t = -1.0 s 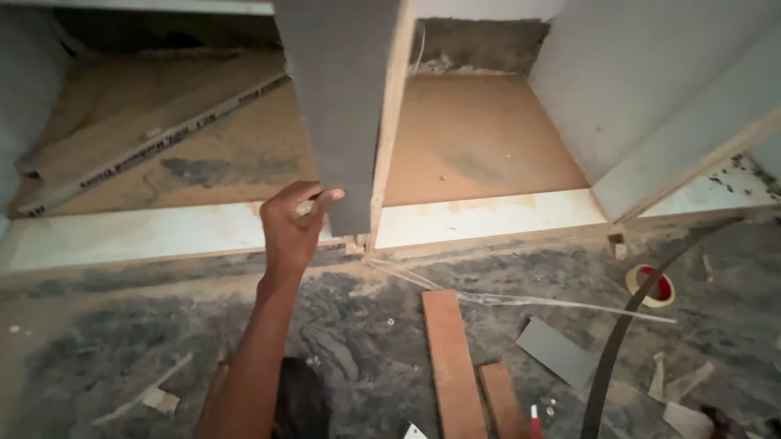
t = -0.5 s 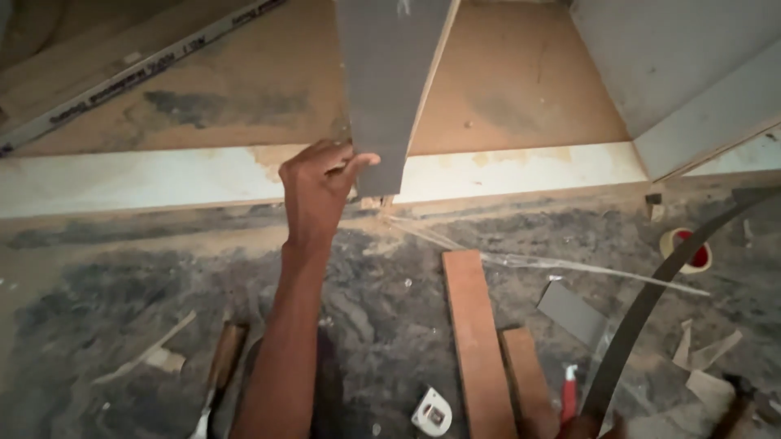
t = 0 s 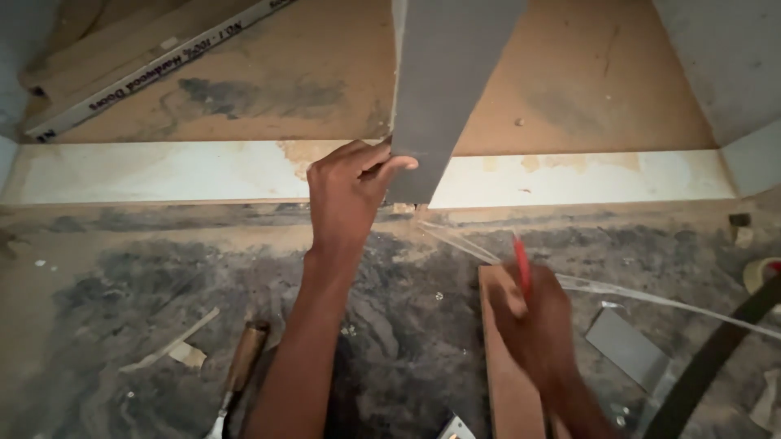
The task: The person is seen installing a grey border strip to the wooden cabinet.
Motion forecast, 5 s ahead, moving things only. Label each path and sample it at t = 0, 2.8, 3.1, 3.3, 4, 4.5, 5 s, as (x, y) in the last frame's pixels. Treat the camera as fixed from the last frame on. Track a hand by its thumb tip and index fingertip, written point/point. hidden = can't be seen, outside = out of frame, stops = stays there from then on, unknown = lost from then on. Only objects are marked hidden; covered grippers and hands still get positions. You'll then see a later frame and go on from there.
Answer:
long grey laminate strip: (442, 91) (407, 156) (422, 151) (438, 152) stops
red cutter knife: (522, 266) (476, 373) stops
left hand: (412, 162)/(391, 153) (404, 178)/(391, 192) (410, 179)/(397, 177) (420, 181)/(408, 176) (418, 177)/(409, 168) stops

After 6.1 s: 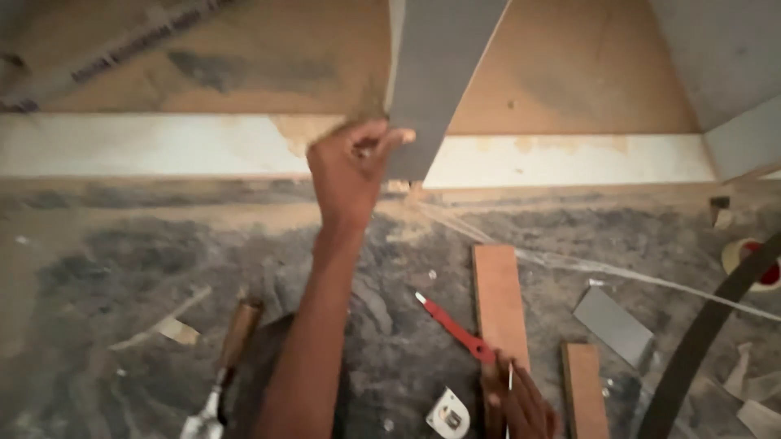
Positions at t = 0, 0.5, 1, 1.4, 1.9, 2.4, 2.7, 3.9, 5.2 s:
long grey laminate strip: (437, 83) (462, 63) (469, 90) (445, 98) (457, 100) (469, 111) (465, 111) (487, 103) (634, 71)
pencil: hidden hidden hidden (516, 395) (515, 401) (525, 405) (528, 406) (525, 404) (498, 292)
left hand: (408, 135)/(398, 124) (425, 147)/(415, 135) (425, 152)/(414, 140) (417, 147)/(411, 135) (418, 157)/(411, 145) (423, 168)/(408, 158) (425, 170)/(412, 164) (413, 176)/(403, 169) (414, 192)/(397, 193)

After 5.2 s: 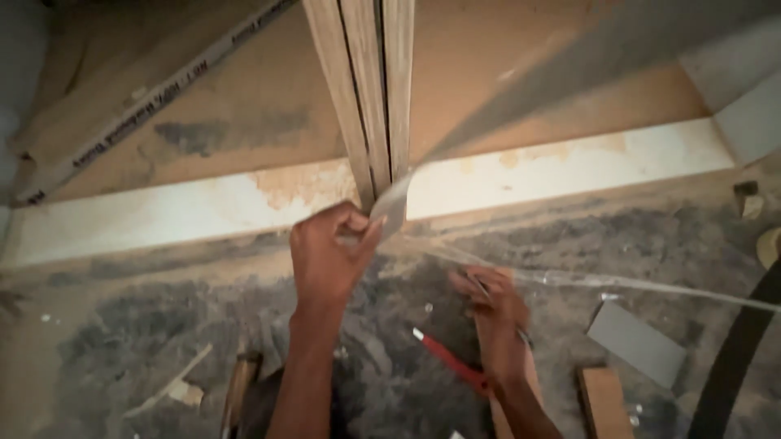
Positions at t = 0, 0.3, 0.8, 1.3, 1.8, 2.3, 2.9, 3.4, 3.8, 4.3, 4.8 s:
long grey laminate strip: (567, 73) (551, 73) (94, 16) (189, 211) (200, 211) (204, 210) (213, 211) (232, 237) (250, 273) (313, 267) (330, 268)
pencil: (494, 305) (479, 299) (456, 289) (433, 269) (432, 272) (427, 271) (421, 275) (457, 334) (510, 380) (573, 433) (545, 398)
left hand: (381, 221)/(365, 224) (377, 225)/(360, 231) (375, 247)/(356, 241) (364, 266)/(348, 258) (359, 265)/(345, 262) (362, 265)/(345, 261) (372, 267)/(356, 259) (353, 278)/(335, 253) (381, 328)/(372, 298) (436, 335)/(422, 328) (438, 344)/(424, 346)
right hand: (501, 289)/(475, 276) (441, 274)/(426, 268) (445, 267)/(431, 267) (413, 254)/(405, 256) (462, 265)/(409, 259) (418, 253)/(399, 254) (410, 257)/(398, 256) (455, 311)/(429, 328) unknown

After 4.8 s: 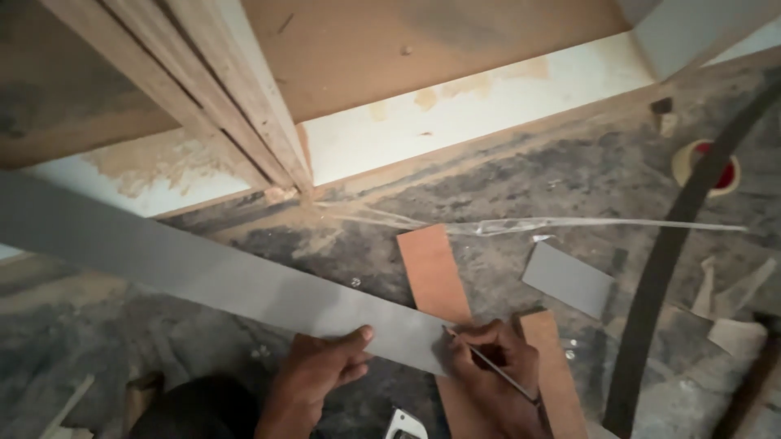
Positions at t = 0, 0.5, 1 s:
long grey laminate strip: (220, 273) (195, 270) (194, 271)

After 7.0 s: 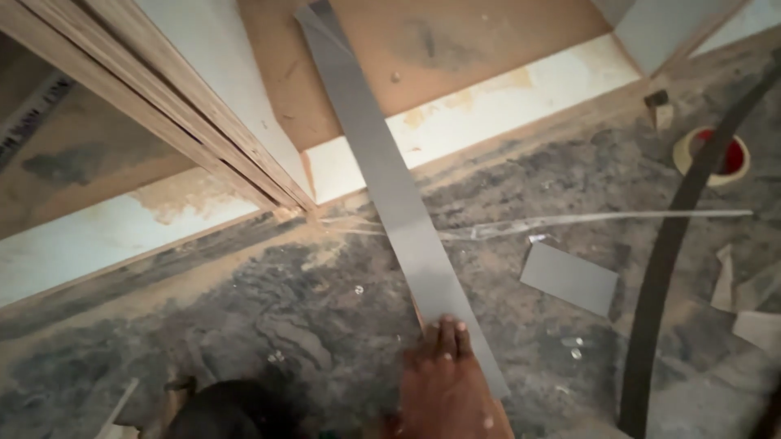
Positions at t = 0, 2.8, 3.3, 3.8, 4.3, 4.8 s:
long grey laminate strip: (393, 195) (403, 224) (404, 227) (404, 226) (427, 218) (420, 219)
short wooden block: (498, 418) (501, 433) (500, 435) hidden hidden hidden
left hand: (486, 429)/(454, 359) (493, 429)/(462, 338) (484, 392)/(461, 332) (504, 424)/(458, 345) (511, 404)/(479, 332) (521, 436)/(478, 344)

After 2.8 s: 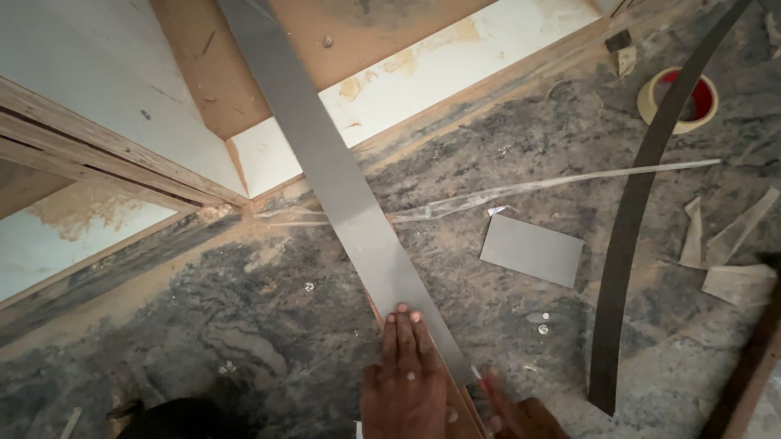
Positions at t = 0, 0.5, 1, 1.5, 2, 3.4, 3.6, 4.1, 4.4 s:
long grey laminate strip: (344, 195) (346, 198) (348, 196) (362, 188) (360, 189) (351, 181) (359, 190) (370, 199) (368, 198)
red cutter knife: hidden hidden hidden hidden hidden hidden (500, 379) (510, 397) (513, 395)
short wooden block: (456, 406) (454, 409) hidden hidden hidden (482, 421) (480, 419) (452, 404) (455, 407)
left hand: (449, 402)/(415, 313) (439, 365)/(413, 307) (462, 394)/(414, 319) (464, 379)/(427, 309) (476, 407)/(431, 319) (453, 378)/(423, 315) (460, 409)/(423, 321) (455, 426)/(417, 330) (462, 420)/(423, 329)

